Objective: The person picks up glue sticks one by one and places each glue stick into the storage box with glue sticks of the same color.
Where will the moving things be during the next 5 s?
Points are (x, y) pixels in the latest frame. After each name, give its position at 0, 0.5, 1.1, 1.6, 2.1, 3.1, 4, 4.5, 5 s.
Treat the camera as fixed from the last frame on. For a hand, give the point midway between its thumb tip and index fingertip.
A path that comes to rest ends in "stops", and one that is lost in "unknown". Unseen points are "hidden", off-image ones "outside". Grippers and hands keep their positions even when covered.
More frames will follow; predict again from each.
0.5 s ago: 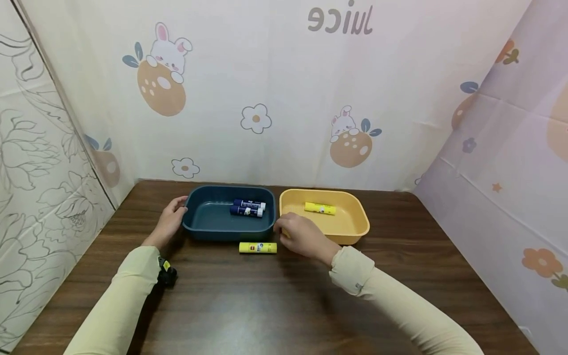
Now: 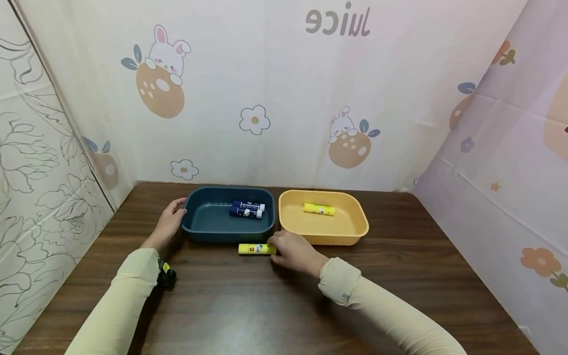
yellow glue stick: (257, 249) (257, 249) (258, 250) (258, 249) (260, 245) (286, 220) (309, 202) (303, 207) (302, 214)
right hand: (278, 252) (274, 253) (274, 252) (276, 251) (279, 247) (307, 225) (326, 208) (320, 213) (321, 219)

